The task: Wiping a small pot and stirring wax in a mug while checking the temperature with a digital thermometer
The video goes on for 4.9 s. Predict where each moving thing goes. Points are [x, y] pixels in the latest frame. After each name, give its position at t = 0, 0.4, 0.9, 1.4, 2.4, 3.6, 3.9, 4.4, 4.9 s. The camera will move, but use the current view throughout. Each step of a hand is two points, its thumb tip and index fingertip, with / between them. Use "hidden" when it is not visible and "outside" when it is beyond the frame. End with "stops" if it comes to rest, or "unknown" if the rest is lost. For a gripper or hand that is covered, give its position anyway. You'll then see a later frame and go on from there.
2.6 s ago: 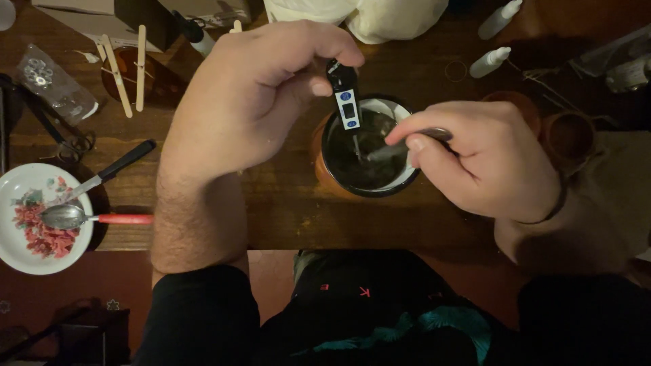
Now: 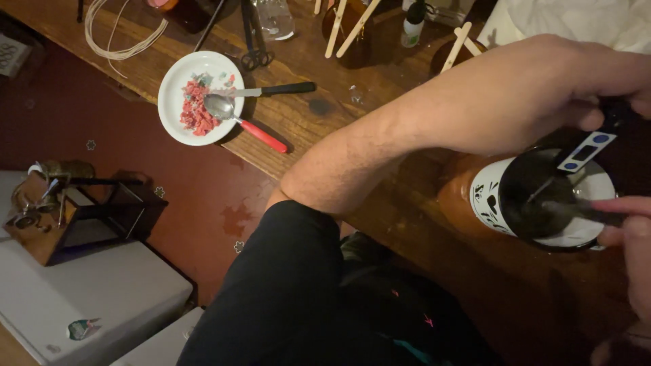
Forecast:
digital probe thermometer: [587, 151] [587, 154] [583, 156] [586, 147] [581, 128] [579, 131] [581, 133] [578, 134] [576, 137]
silver metal spoon: [580, 210] [592, 198] [589, 203] [613, 207] [612, 220] [583, 237] [611, 212] [591, 231] [619, 212]
left hand: [582, 113]/[635, 117] [578, 118]/[638, 122] [560, 130]/[639, 125] [575, 103]/[637, 106] [576, 84]/[634, 81] [569, 88]/[630, 86] [573, 87]/[632, 86] [558, 83]/[630, 89] [571, 89]/[626, 89]
right hand: [641, 214]/[599, 202] [618, 221]/[615, 195] [645, 216]/[612, 200] outside/[621, 195] [646, 221]/[609, 212] [611, 234]/[583, 226] [646, 215]/[617, 201] [620, 230]/[590, 219] outside/[623, 200]

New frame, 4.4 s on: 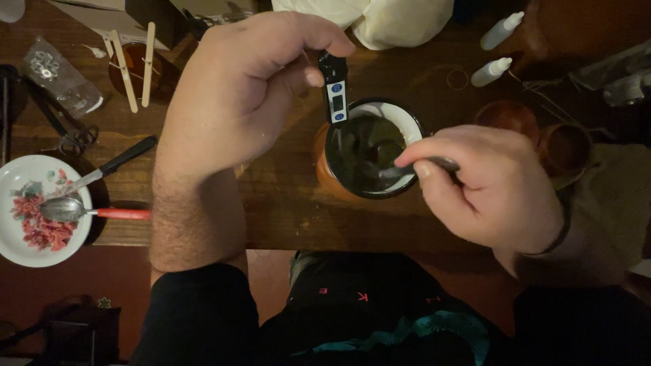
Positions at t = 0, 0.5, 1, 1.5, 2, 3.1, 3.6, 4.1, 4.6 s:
digital probe thermometer: [337, 101] [338, 104] [339, 104] [335, 102] [319, 89] [319, 74] [322, 77] [328, 82] [333, 86]
silver metal spoon: [405, 170] [417, 142] [407, 178] [429, 131] [408, 120] [456, 95] [465, 99] [419, 130] [411, 166]
left hand: [297, 65]/[341, 49] [310, 65]/[340, 50] [311, 70]/[340, 53] [308, 63]/[336, 48] [279, 57]/[313, 34] [293, 41]/[317, 20] [296, 45]/[321, 30] [303, 48]/[331, 35] [309, 50]/[336, 37]
right hand: [421, 159]/[401, 160] [436, 134]/[416, 131] [422, 166]/[402, 171] [463, 111]/[436, 114] [426, 92]/[406, 112] [512, 50]/[488, 55] [521, 61]/[493, 68] [435, 115]/[413, 122] [427, 148]/[403, 157]

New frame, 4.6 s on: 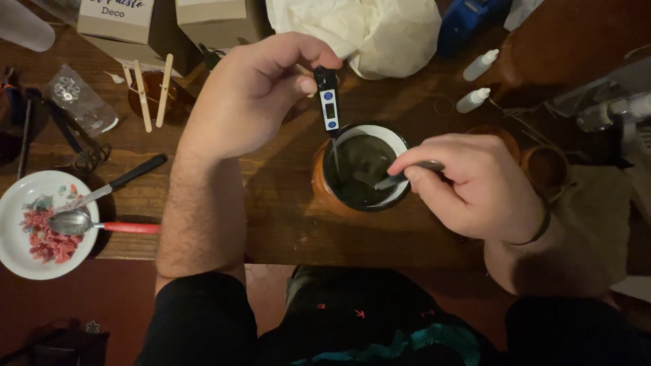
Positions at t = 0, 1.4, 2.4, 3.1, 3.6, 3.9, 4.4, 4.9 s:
digital probe thermometer: [330, 109] [341, 120] [345, 107] [362, 101] stops
silver metal spoon: [399, 178] [411, 160] [400, 143] [405, 143] stops
red-handled spoon: [104, 225] [104, 225] [104, 225] [104, 225] [104, 225] [104, 225] [104, 225] [120, 222]
left hand: [309, 78]/[333, 68] [323, 91]/[346, 84] [322, 82]/[345, 63] [270, 160]/[300, 135] [274, 308]/[272, 297] [226, 320]/[223, 314] [78, 301]/[80, 294] [38, 288]/[38, 284]
right hand: [413, 163]/[392, 171] [428, 136]/[408, 152] [418, 133]/[435, 158] [502, 118]/[505, 110] [476, 319]/[446, 279] [344, 351]/[346, 332] [141, 263]/[133, 242] [146, 227]/[135, 217]

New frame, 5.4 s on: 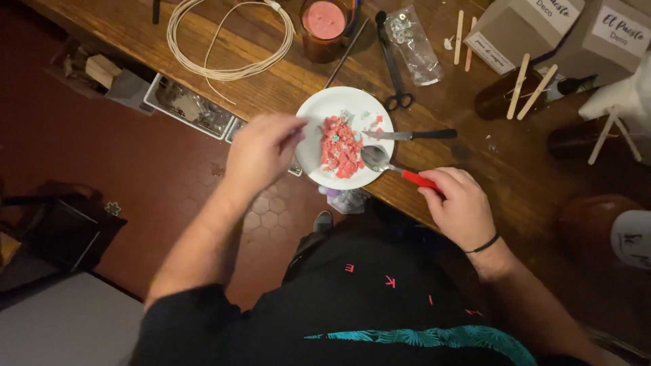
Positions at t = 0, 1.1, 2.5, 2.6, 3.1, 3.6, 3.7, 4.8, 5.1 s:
left hand: [302, 136]/[305, 123] [334, 125]/[328, 119] [539, 155]/[537, 165] [617, 187]/[623, 192] outside outside outside [516, 234]/[513, 238] [452, 284]/[415, 274]
right hand: [422, 188]/[421, 175] [478, 226]/[485, 211] [616, 311]/[625, 303] [645, 320]/[650, 314] [638, 315]/[647, 309] [648, 317]/outside [647, 317]/outside [638, 309]/[645, 303] outside

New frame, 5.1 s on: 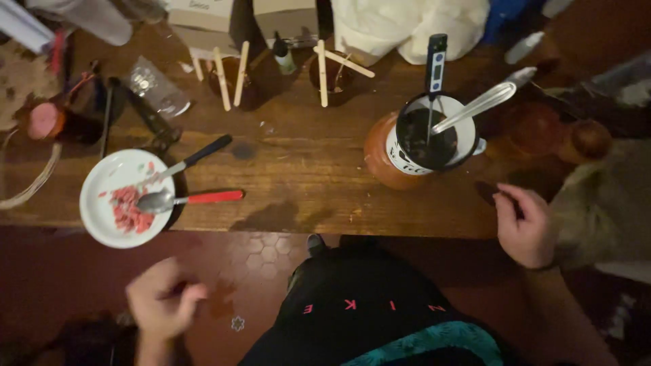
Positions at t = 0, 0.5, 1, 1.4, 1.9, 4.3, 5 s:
pale yellow cloth: [598, 203] [598, 203] [598, 203] [598, 203] [598, 203] [458, 301] [605, 214]
left hand: [207, 288]/[196, 290] [311, 206]/[308, 199] [356, 167]/[348, 170] [375, 146]/[377, 139] [433, 124]/[432, 122] [446, 289]/[434, 281] [366, 208]/[365, 207]
right hand: [502, 195]/[499, 188] [541, 114]/[519, 109] [495, 206]/[486, 193] [483, 209]/[479, 196] [493, 223]/[484, 206] [562, 295]/[573, 284] [453, 170]/[456, 160]

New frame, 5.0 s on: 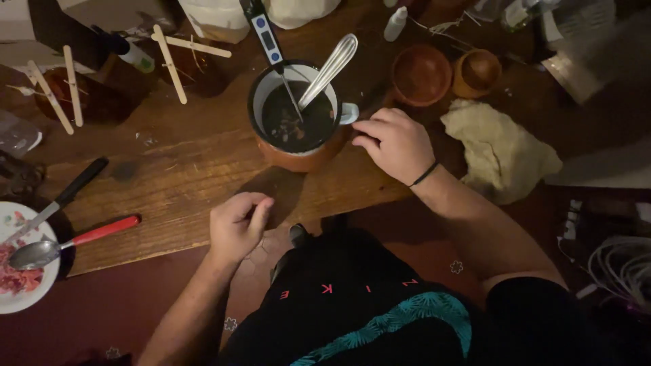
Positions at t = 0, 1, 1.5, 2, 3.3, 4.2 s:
digital probe thermometer: [267, 40] [267, 40] [267, 40] [267, 40] [267, 40] [281, 62]
left hand: [275, 202]/[275, 200] [213, 235]/[218, 237] [85, 355]/[107, 361] outside [215, 291]/[215, 285] [253, 33]/[259, 10]
right hand: [356, 138]/[356, 128] [301, 175]/[299, 175] [226, 313]/[229, 306] unknown

